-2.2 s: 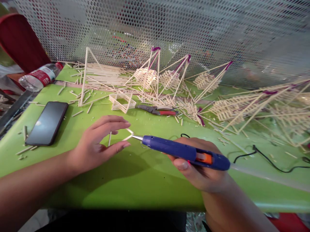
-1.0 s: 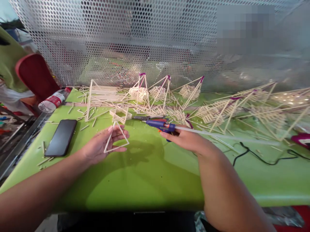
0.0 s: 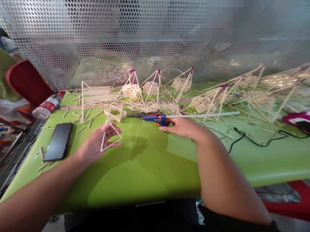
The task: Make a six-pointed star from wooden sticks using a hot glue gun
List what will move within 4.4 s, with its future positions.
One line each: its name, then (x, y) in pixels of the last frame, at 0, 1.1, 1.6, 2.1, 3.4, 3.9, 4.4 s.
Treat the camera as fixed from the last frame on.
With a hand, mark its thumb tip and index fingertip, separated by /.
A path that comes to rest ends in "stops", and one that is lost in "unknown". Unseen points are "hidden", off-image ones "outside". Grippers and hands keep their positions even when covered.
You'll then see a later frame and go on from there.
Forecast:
small wooden stick triangle: (109, 137) (126, 158) (108, 132) (92, 118) (85, 120) (101, 123) (106, 124)
six-pointed wooden stick star: (115, 113) (115, 113) (115, 113) (115, 113) (123, 146) stops
left hand: (107, 125)/(114, 127) (129, 159)/(137, 150) (109, 126)/(112, 125) (93, 116)/(94, 113) (82, 112)/(85, 111) (99, 118)/(102, 116) (107, 120)/(108, 118)
right hand: (160, 129)/(162, 128) (135, 155)/(130, 148) (154, 130)/(168, 143) (124, 142)/(128, 141) (132, 152)/(129, 151) (159, 173)/(143, 157) (144, 180)/(128, 159)

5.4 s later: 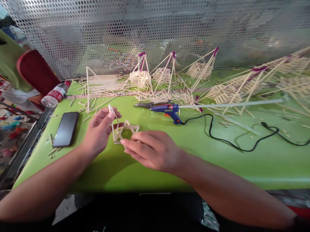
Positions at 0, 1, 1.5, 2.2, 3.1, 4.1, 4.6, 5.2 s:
small wooden stick triangle: (116, 128) (126, 120) (127, 133) (131, 135) (129, 137) (129, 136) (134, 132) (146, 111)
left hand: (113, 113)/(115, 115) (116, 119)/(121, 121) (122, 125)/(121, 133) (120, 151)/(116, 149) (119, 127)/(122, 127) (120, 124)/(120, 127) (119, 123)/(118, 124) (103, 114)/(103, 116)
right hand: (129, 149)/(122, 143) (136, 136)/(133, 133) (137, 143)/(134, 142) (142, 143)/(143, 141) (144, 139)/(138, 141) (145, 136)/(140, 138) (149, 131)/(145, 134) (157, 120)/(153, 120)

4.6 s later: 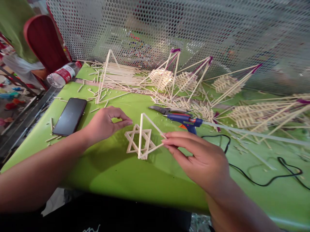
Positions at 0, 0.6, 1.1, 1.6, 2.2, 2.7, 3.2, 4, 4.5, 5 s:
small wooden stick triangle: (149, 138) (171, 118) (164, 119) (164, 119) (164, 120) (165, 120) (166, 120) (165, 121) stops
left hand: (132, 123)/(130, 124) (115, 108)/(113, 110) (133, 130)/(131, 126) (134, 131)/(132, 134) (131, 126)/(129, 128) (120, 108)/(116, 114) (141, 132)/(143, 127) (142, 132)/(137, 132) (136, 128)/(134, 129) (128, 114)/(127, 114)
right hand: (168, 142)/(163, 144) (181, 132)/(180, 132) (180, 132)/(176, 132) (180, 133)/(175, 134) (181, 134)/(176, 135) (183, 134)/(178, 135) (184, 134)/(179, 136) (182, 135)/(179, 136) (181, 135)/(178, 136) (179, 135)/(176, 136)

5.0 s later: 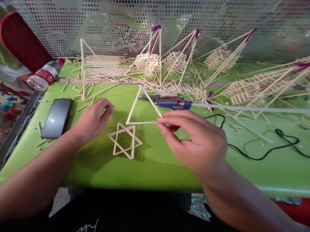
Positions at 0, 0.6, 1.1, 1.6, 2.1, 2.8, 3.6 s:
small wooden stick triangle: (144, 111) (143, 110) (132, 125) (130, 132) stops
left hand: (112, 108)/(113, 109) (114, 138)/(115, 125) (117, 142)/(118, 122) (122, 152)/(115, 132) (114, 146)/(111, 142) (119, 144)/(115, 142) (115, 141)/(112, 142)
right hand: (162, 122)/(157, 124) (162, 122)/(156, 124) (149, 132)/(146, 135) (145, 138)/(142, 141) (144, 140)/(140, 142) (147, 141)/(146, 145) (146, 141)/(143, 146)

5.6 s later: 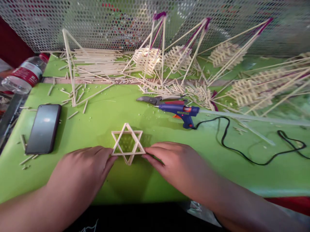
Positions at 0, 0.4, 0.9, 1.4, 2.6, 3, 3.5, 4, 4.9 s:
blue hot glue gun: (181, 110) (181, 110) (181, 110) (181, 110) (182, 126) (181, 128) (182, 132) (177, 137) (176, 139)
left hand: (111, 157)/(110, 160) (111, 157)/(108, 158) (112, 160)/(102, 145) (117, 156)/(105, 124) (141, 156)/(131, 121) (141, 156)/(129, 121) (140, 155)/(131, 121) stops
right hand: (146, 156)/(145, 158) (146, 155)/(145, 160) (149, 156)/(156, 156) (187, 127)/(197, 127) (177, 131)/(164, 136) (175, 134)/(165, 141) (177, 137)/(171, 147) (171, 144)/(174, 154) (170, 145)/(177, 155)

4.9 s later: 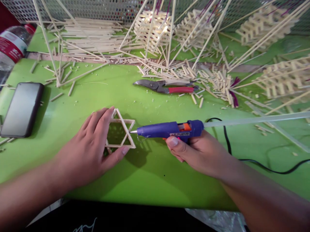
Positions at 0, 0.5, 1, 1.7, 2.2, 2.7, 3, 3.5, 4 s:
blue hot glue gun: (171, 131) (171, 131) (171, 130) (179, 128) (192, 117) (178, 112) (193, 121) stops
left hand: (125, 148)/(119, 107) (125, 148)/(121, 107) (124, 146)/(118, 107) (124, 151)/(116, 107) (105, 132)/(104, 111) (109, 124)/(108, 113) (110, 122)/(109, 112) (109, 121)/(108, 113) (109, 121)/(108, 115)
right hand: (163, 138)/(173, 152) (165, 139)/(174, 151) (164, 138)/(169, 151) (170, 133)/(157, 139) (183, 126)/(169, 129) (169, 120)/(174, 119) (187, 162)/(184, 164) (119, 115)/(117, 115) (116, 117)/(116, 118)

